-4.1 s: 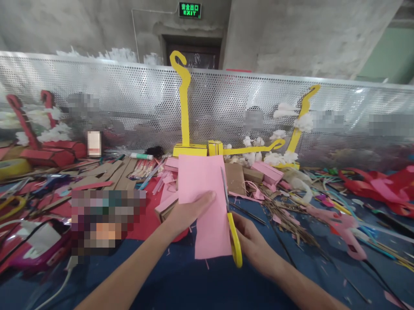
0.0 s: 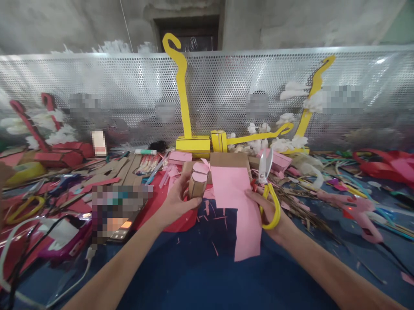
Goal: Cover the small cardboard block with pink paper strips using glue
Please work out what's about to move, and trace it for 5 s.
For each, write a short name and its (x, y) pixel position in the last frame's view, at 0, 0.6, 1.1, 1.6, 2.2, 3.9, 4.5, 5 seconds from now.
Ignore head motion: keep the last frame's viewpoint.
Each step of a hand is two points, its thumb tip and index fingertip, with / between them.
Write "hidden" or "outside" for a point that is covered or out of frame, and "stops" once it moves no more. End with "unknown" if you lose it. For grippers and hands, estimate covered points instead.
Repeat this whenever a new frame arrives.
pink paper sheet: (238, 201) (239, 205) (239, 199) (233, 211) (235, 206) (229, 215) (230, 215) (231, 210)
yellow-handled scissors: (267, 188) (264, 187) (269, 186) (263, 192) (266, 189) (259, 195) (261, 195) (263, 194)
small cardboard block: (198, 181) (196, 185) (188, 185) (189, 185) (190, 180) (192, 191) (190, 189) (187, 196)
left hand: (202, 200)/(198, 173) (190, 200)/(198, 174) (188, 178)/(193, 176) (190, 183)/(190, 167) (204, 200)/(187, 164) (203, 204)/(205, 184) (196, 196)/(195, 172) (200, 195)/(199, 192)
right hand: (245, 190)/(244, 186) (245, 191)/(246, 190) (247, 189)/(247, 184) (240, 197)/(235, 193) (242, 194)/(237, 188) (238, 198)/(237, 198) (240, 199)/(239, 200) (243, 198)/(242, 196)

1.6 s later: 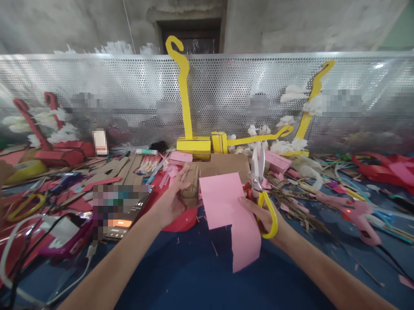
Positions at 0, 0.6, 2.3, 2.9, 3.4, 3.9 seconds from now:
pink paper sheet: (233, 212) (235, 207) (229, 216) (230, 215) (231, 210) (231, 202)
small cardboard block: (190, 185) (191, 181) (193, 192) (191, 189) (188, 196) (177, 197)
left hand: (191, 183)/(190, 167) (205, 200)/(188, 164) (203, 204)/(205, 184) (197, 197)/(196, 173) (200, 195)/(199, 193) (219, 206)/(216, 211)
right hand: (240, 198)/(236, 193) (242, 195)/(238, 189) (238, 199)/(237, 199) (240, 200)/(239, 201) (243, 198)/(242, 197) (244, 195)/(246, 197)

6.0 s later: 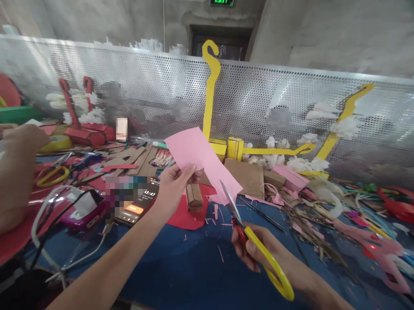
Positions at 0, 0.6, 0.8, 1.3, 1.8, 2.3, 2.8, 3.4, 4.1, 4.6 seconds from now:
pink paper sheet: (202, 160) (207, 166) (206, 169) (208, 162) (206, 161) (207, 163) (209, 168) (209, 169) (207, 162) (201, 160)
yellow-handled scissors: (246, 231) (241, 236) (242, 236) (245, 235) (241, 235) (243, 235) (242, 234) (241, 233) (242, 235) (240, 241)
narrow pink paper strip: hidden hidden hidden hidden hidden hidden hidden (223, 212) (204, 226) (204, 226)
left hand: (196, 166)/(198, 168) (194, 164)/(195, 162) (194, 163)/(192, 163) (198, 168)/(199, 169) (196, 168)/(197, 175) (197, 168)/(196, 181) (203, 173)/(199, 187) (203, 172)/(200, 185) (198, 168)/(197, 181) (190, 162)/(187, 168)
right hand: (245, 243)/(237, 245) (237, 258)/(233, 250) (241, 259)/(231, 248) (246, 256)/(236, 248) (237, 251)/(231, 246) (244, 257)/(231, 246) (239, 249)/(230, 247) (235, 247)/(231, 248) (250, 263)/(231, 249) (242, 285)/(228, 256)

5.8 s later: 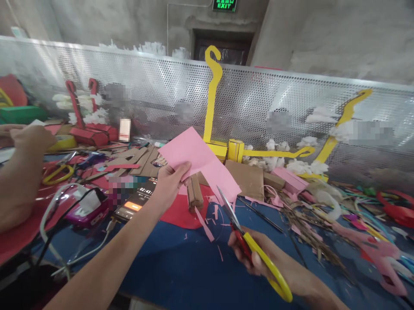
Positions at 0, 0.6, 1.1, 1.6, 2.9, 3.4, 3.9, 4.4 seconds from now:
right hand: (251, 255)/(232, 248) (252, 257)/(231, 249) (245, 250)/(235, 246) (245, 254)/(236, 252) (244, 247)/(235, 248) (245, 248)/(235, 250) (246, 247)/(235, 249) (242, 246)/(236, 251)

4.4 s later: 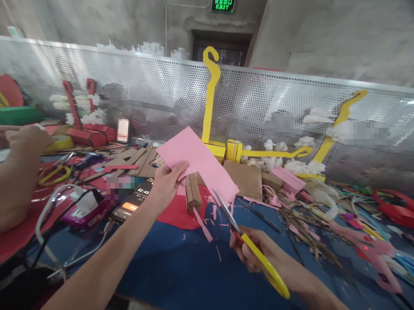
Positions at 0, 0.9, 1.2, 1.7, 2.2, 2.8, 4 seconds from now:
pink paper sheet: (196, 159) (195, 158) (195, 157) (200, 160) (203, 163) (204, 166) (206, 168)
left hand: (191, 163)/(184, 171) (190, 162)/(184, 172) (189, 162)/(183, 173) (192, 164)/(186, 175) (195, 169)/(191, 181) (197, 170)/(191, 186) (200, 174)/(198, 181)
right hand: (240, 245)/(234, 251) (238, 245)/(236, 250) (236, 245)/(238, 252) (244, 253)/(234, 246) (244, 244)/(235, 245) (240, 245)/(235, 249) (239, 247)/(233, 246)

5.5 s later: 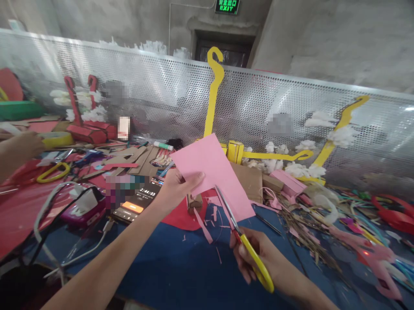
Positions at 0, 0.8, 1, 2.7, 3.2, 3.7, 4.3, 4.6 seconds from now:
pink paper sheet: (212, 171) (209, 164) (213, 172) (225, 187) (219, 175) (203, 161) (202, 164) (215, 174)
yellow-handled scissors: (241, 234) (243, 231) (246, 224) (253, 224) (251, 228) (246, 228) (269, 216) (282, 211)
left hand: (203, 175)/(203, 182) (209, 177)/(205, 180) (220, 189)/(218, 191) (227, 205)/(226, 212) (216, 187)/(213, 196) (200, 172)/(196, 176) (200, 175)/(195, 180) (207, 180)/(202, 192)
right hand: (236, 246)/(233, 250) (244, 251)/(231, 240) (246, 241)/(234, 238) (254, 234)/(240, 232) (256, 246)/(236, 240) (243, 246)/(239, 238) (262, 213)/(248, 219) (263, 208)/(261, 212)

